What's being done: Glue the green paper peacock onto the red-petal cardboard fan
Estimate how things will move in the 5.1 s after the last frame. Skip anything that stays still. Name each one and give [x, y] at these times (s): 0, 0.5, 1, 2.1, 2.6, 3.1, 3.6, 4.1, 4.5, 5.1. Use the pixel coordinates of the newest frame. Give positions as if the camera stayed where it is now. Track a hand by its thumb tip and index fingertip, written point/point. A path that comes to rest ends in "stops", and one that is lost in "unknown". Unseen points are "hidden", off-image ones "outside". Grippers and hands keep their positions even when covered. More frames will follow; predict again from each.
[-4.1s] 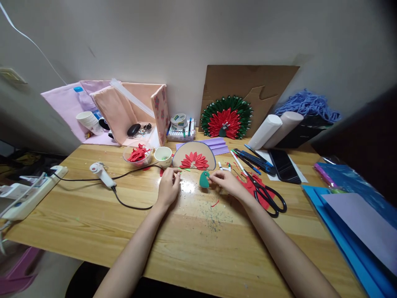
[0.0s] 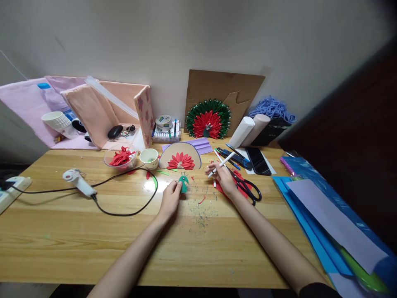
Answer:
green paper peacock: hidden hidden [183, 184] [184, 183] [183, 184] [184, 185] [189, 189] [177, 198] [172, 199] [161, 187]
white marker pen: [221, 163] [203, 162] [202, 161] [201, 163] [205, 166] [207, 165] [205, 171] stops
right hand: [216, 165]/[208, 168] [203, 168]/[199, 167] [204, 168]/[200, 170] [205, 170]/[199, 168] [212, 174]/[206, 167] [207, 170]/[205, 170] [195, 177]/[193, 179] [190, 182]/[189, 184] [185, 181]/[185, 183] [180, 201]/[175, 185]

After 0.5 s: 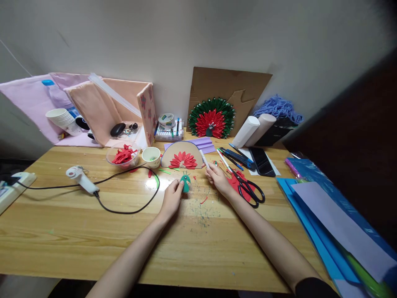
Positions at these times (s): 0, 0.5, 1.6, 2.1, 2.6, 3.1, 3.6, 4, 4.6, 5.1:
green paper peacock: hidden [185, 184] [186, 183] [185, 183] [186, 185] [191, 189] [179, 197] [174, 198] [163, 186] [164, 193]
white marker pen: [205, 161] [205, 161] [203, 162] [207, 166] [209, 165] [207, 171] stops
right hand: [206, 168]/[201, 167] [206, 168]/[202, 170] [207, 170]/[201, 167] [214, 174]/[208, 166] [209, 170]/[207, 170] [197, 177]/[195, 179] [192, 182]/[191, 183] [187, 181]/[187, 183] [182, 201]/[177, 185] [181, 213]/[177, 192]

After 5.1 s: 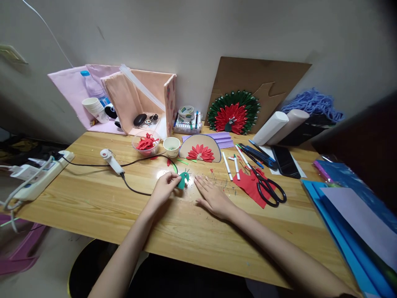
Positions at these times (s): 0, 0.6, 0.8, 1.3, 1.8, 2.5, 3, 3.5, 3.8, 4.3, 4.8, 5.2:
green paper peacock: [183, 180] [184, 188] [184, 188] [184, 188] [184, 188] [186, 187] [183, 178] stops
white hot glue gun: [112, 161] [112, 161] [112, 161] [108, 166] [141, 126] [224, 172] [218, 183] [216, 185] stops
left hand: [182, 178]/[180, 180] [179, 187]/[180, 188] [156, 188]/[159, 190] [117, 173]/[117, 174] [96, 189]/[96, 170] [189, 194]/[182, 185] [185, 176]/[185, 179] stops
right hand: [197, 201]/[194, 181] [203, 178]/[206, 182] [189, 168]/[187, 173] [115, 172]/[117, 165] [117, 139]/[112, 135] [218, 183]/[216, 178] [214, 196]/[209, 191] [214, 199]/[210, 197] [214, 199]/[211, 199] [213, 198]/[211, 199] [213, 197]/[212, 199] [213, 197]/[209, 196]

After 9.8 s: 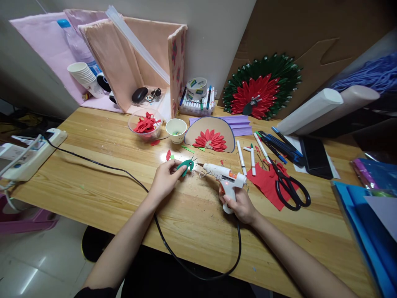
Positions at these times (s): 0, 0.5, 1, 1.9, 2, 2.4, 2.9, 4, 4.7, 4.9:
green paper peacock: [186, 167] [186, 167] [186, 164] [131, 160] [130, 158] [123, 154] [136, 162] [141, 166] [131, 166] [110, 173]
white hot glue gun: [226, 180] [226, 179] [254, 183] [174, 169] [184, 166] [219, 165] [185, 164] [197, 161] [198, 153] [170, 140]
left hand: [189, 166]/[188, 167] [188, 166]/[187, 166] [188, 164]/[188, 165] [132, 160]/[135, 161] [131, 160]/[133, 159] [124, 154]/[127, 155] [137, 163]/[140, 163] [142, 163]/[143, 169] [129, 164]/[136, 164] [107, 170]/[116, 169]
right hand: [222, 196]/[219, 196] [222, 195]/[216, 192] [238, 196]/[228, 185] [166, 187]/[165, 183] [174, 183]/[174, 181] [209, 179]/[208, 187] [175, 180]/[174, 176] [191, 176]/[188, 175] [193, 166]/[186, 167] [160, 156]/[158, 156]

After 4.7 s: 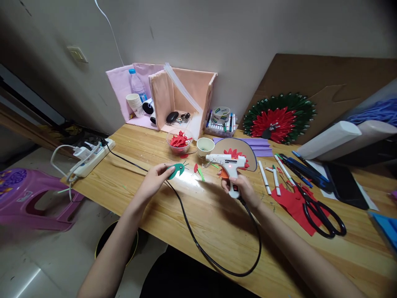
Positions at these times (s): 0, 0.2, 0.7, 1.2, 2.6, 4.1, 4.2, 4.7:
green paper peacock: [176, 171] [163, 174] [129, 178] [163, 160] [217, 177] [215, 185] [217, 185] [220, 186]
white hot glue gun: [228, 166] [206, 154] [138, 147] stops
left hand: [177, 169]/[178, 170] [163, 171]/[165, 172] [127, 175]/[132, 174] [162, 159]/[164, 160] [218, 175]/[217, 173] [219, 185]/[217, 186] [221, 186]/[220, 188] [223, 187]/[223, 188]
right hand: [228, 176]/[219, 177] [203, 164]/[198, 165] [123, 156]/[127, 151] [155, 189]/[152, 188] [233, 172]/[232, 174] [234, 181]/[232, 181] [235, 182]/[232, 180] [239, 186]/[237, 184]

